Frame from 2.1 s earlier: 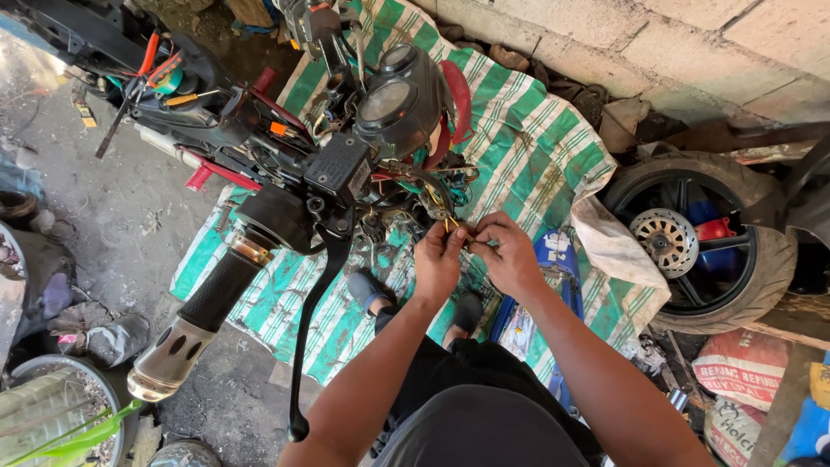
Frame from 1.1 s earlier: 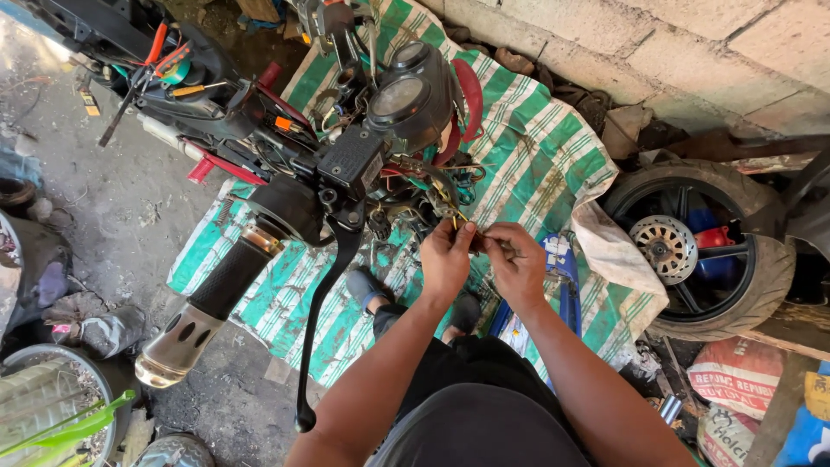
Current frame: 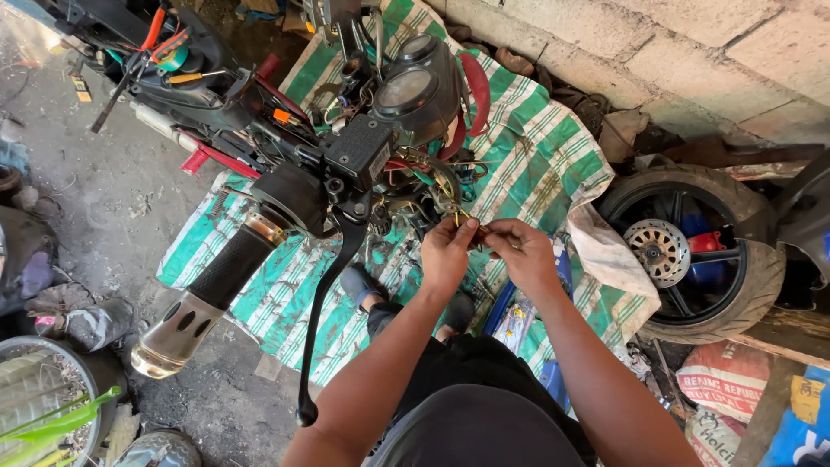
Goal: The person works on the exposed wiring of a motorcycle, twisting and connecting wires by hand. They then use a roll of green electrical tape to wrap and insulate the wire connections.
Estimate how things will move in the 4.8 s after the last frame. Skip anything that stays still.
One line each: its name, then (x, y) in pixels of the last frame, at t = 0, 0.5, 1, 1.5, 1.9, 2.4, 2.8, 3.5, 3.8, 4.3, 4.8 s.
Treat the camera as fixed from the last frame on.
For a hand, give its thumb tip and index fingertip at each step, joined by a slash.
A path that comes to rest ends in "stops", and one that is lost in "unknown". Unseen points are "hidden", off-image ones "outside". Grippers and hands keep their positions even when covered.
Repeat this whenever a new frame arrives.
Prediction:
right hand: (492, 235)/(490, 227) (489, 236)/(493, 219) (487, 238)/(488, 243) (486, 242)/(487, 247) (485, 243)/(485, 247) (484, 242)/(485, 247) stops

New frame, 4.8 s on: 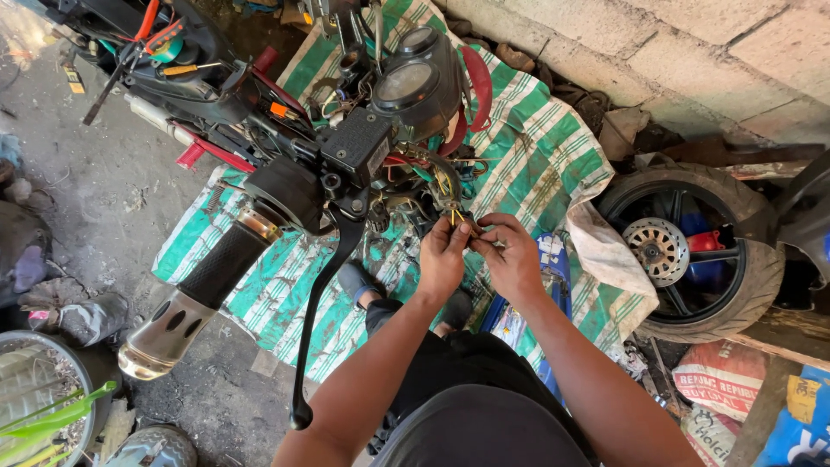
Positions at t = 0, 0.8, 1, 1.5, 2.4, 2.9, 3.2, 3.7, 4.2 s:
left hand: (458, 227)/(468, 237) (457, 226)/(467, 238) (460, 228)/(469, 237) (461, 227)/(471, 232) (470, 231)/(471, 228) (410, 301)/(418, 309) (418, 306)/(427, 329) (464, 235)/(463, 225) (461, 223)/(470, 234)
right hand: (478, 236)/(482, 241) (484, 233)/(483, 230) (485, 233)/(483, 231) (490, 236)/(482, 231) (486, 238)/(488, 226) (531, 281)/(527, 290) (450, 306)/(459, 327) (486, 239)/(489, 225) (487, 237)/(476, 243)

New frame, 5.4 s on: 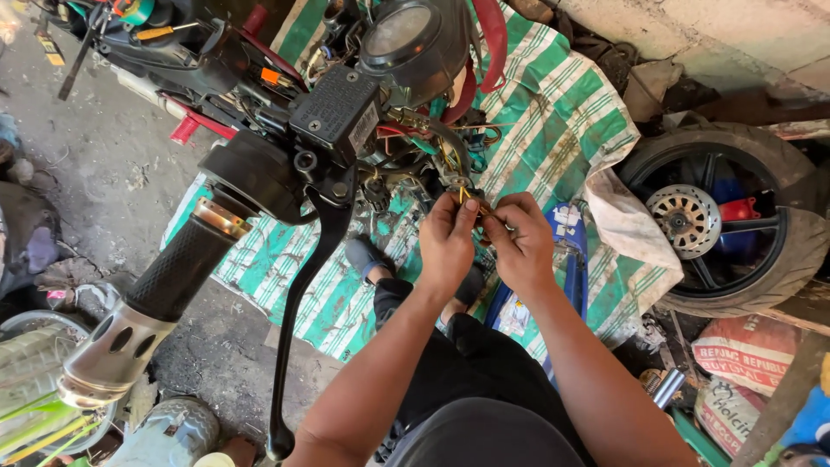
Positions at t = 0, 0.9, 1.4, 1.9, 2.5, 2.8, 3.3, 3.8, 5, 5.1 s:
left hand: (464, 203)/(477, 211) (468, 197)/(482, 208) (464, 204)/(477, 213) (463, 205)/(475, 214) (466, 203)/(479, 211) (469, 204)/(481, 212) (468, 204)/(483, 212) (463, 211)/(480, 198) (313, 252)/(317, 244) (266, 226)/(280, 213)
right hand: (494, 213)/(485, 225) (488, 220)/(488, 230) (492, 217)/(490, 226) (490, 216)/(490, 224) (485, 216)/(488, 227) (487, 215)/(492, 228) (498, 219)/(489, 226) (500, 222)/(486, 213) (403, 296)/(406, 294) (392, 294)/(391, 290)

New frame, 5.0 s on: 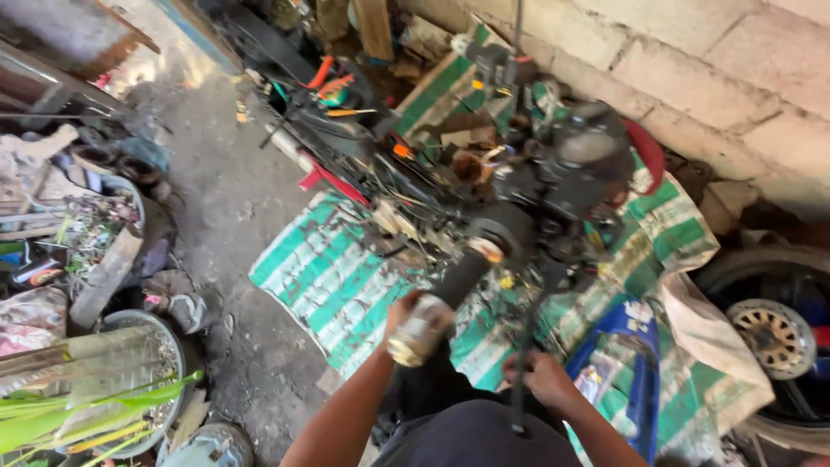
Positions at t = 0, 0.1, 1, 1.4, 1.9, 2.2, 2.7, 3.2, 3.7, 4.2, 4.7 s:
left hand: (434, 305)/(435, 298) (401, 276)/(409, 267) (382, 274)/(378, 272) (366, 282)/(361, 282) (352, 232)/(358, 250) (341, 167)/(343, 176) (336, 123)/(335, 116) (347, 115)/(340, 110) (344, 110)/(339, 108) (332, 115)/(328, 112) (459, 336)/(473, 322)
right hand: (506, 360)/(508, 359) (492, 357)/(490, 353) (594, 312)/(623, 303) (585, 319)/(597, 308) (532, 351)/(527, 366) (505, 333)/(496, 357) (494, 355)/(495, 376) (500, 374)/(500, 391) (507, 381)/(507, 392) (503, 375)/(508, 394) (499, 365)/(518, 339)

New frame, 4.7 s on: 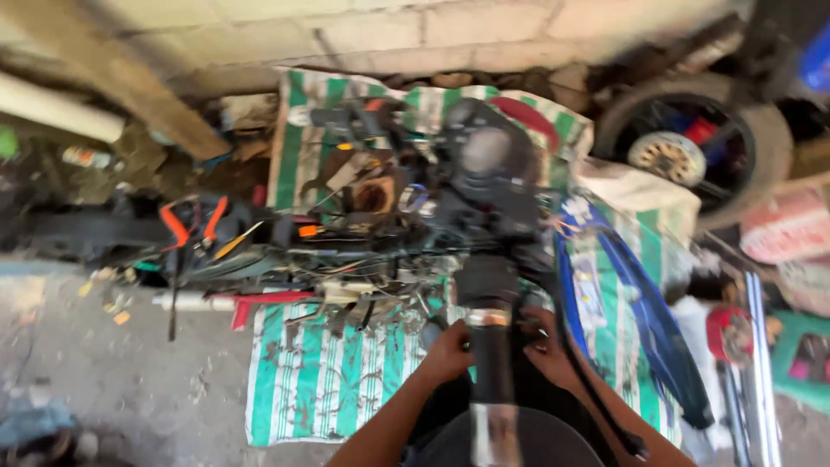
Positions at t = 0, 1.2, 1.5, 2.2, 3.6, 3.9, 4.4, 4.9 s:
roll of green electrical tape: hidden (559, 342) (584, 353) (600, 368) (562, 359) (546, 319) (556, 346) (575, 374)
can with blue label: hidden hidden (583, 393) (557, 404) hidden hidden hidden hidden
left hand: (482, 356)/(483, 333) (574, 363)/(548, 324) (592, 374)/(572, 339) (603, 387)/(597, 358) (570, 366)/(549, 343) (565, 330)/(540, 310) (561, 350)/(547, 336) (584, 397)/(569, 367)
right hand: (528, 348)/(526, 315) (581, 367)/(579, 335) (602, 414)/(593, 389) (551, 423)/(547, 409) (575, 375)/(569, 355) (558, 330)/(551, 324) (565, 351)/(558, 342) (578, 370)/(570, 352)

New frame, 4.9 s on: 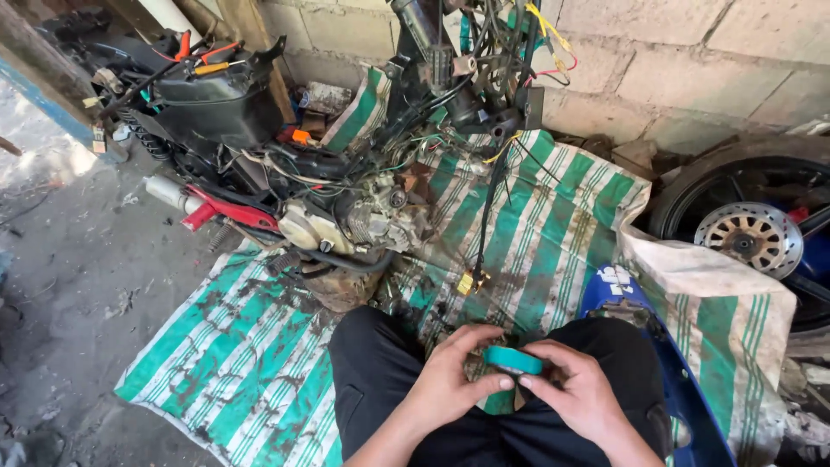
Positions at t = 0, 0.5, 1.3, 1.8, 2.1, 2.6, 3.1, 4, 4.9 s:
roll of green electrical tape: (512, 361) (525, 303) (522, 358) (535, 343) (538, 354) (537, 356) (506, 353) hidden hidden
left hand: (508, 372)/(503, 333) (502, 325)/(498, 287) (494, 342)/(501, 326) (496, 333)/(495, 312) (490, 323)/(489, 303) (460, 322)/(459, 318) (458, 306)/(451, 306) (508, 309)/(497, 328) (484, 249)/(482, 236)
right hand: (524, 377)/(522, 350) (541, 322)/(530, 302) (518, 374)/(534, 372) (529, 351)/(528, 357) (530, 358)/(511, 332) (519, 360)/(521, 354) (490, 353)/(497, 368) (492, 348)/(499, 364) (586, 390)/(594, 346)

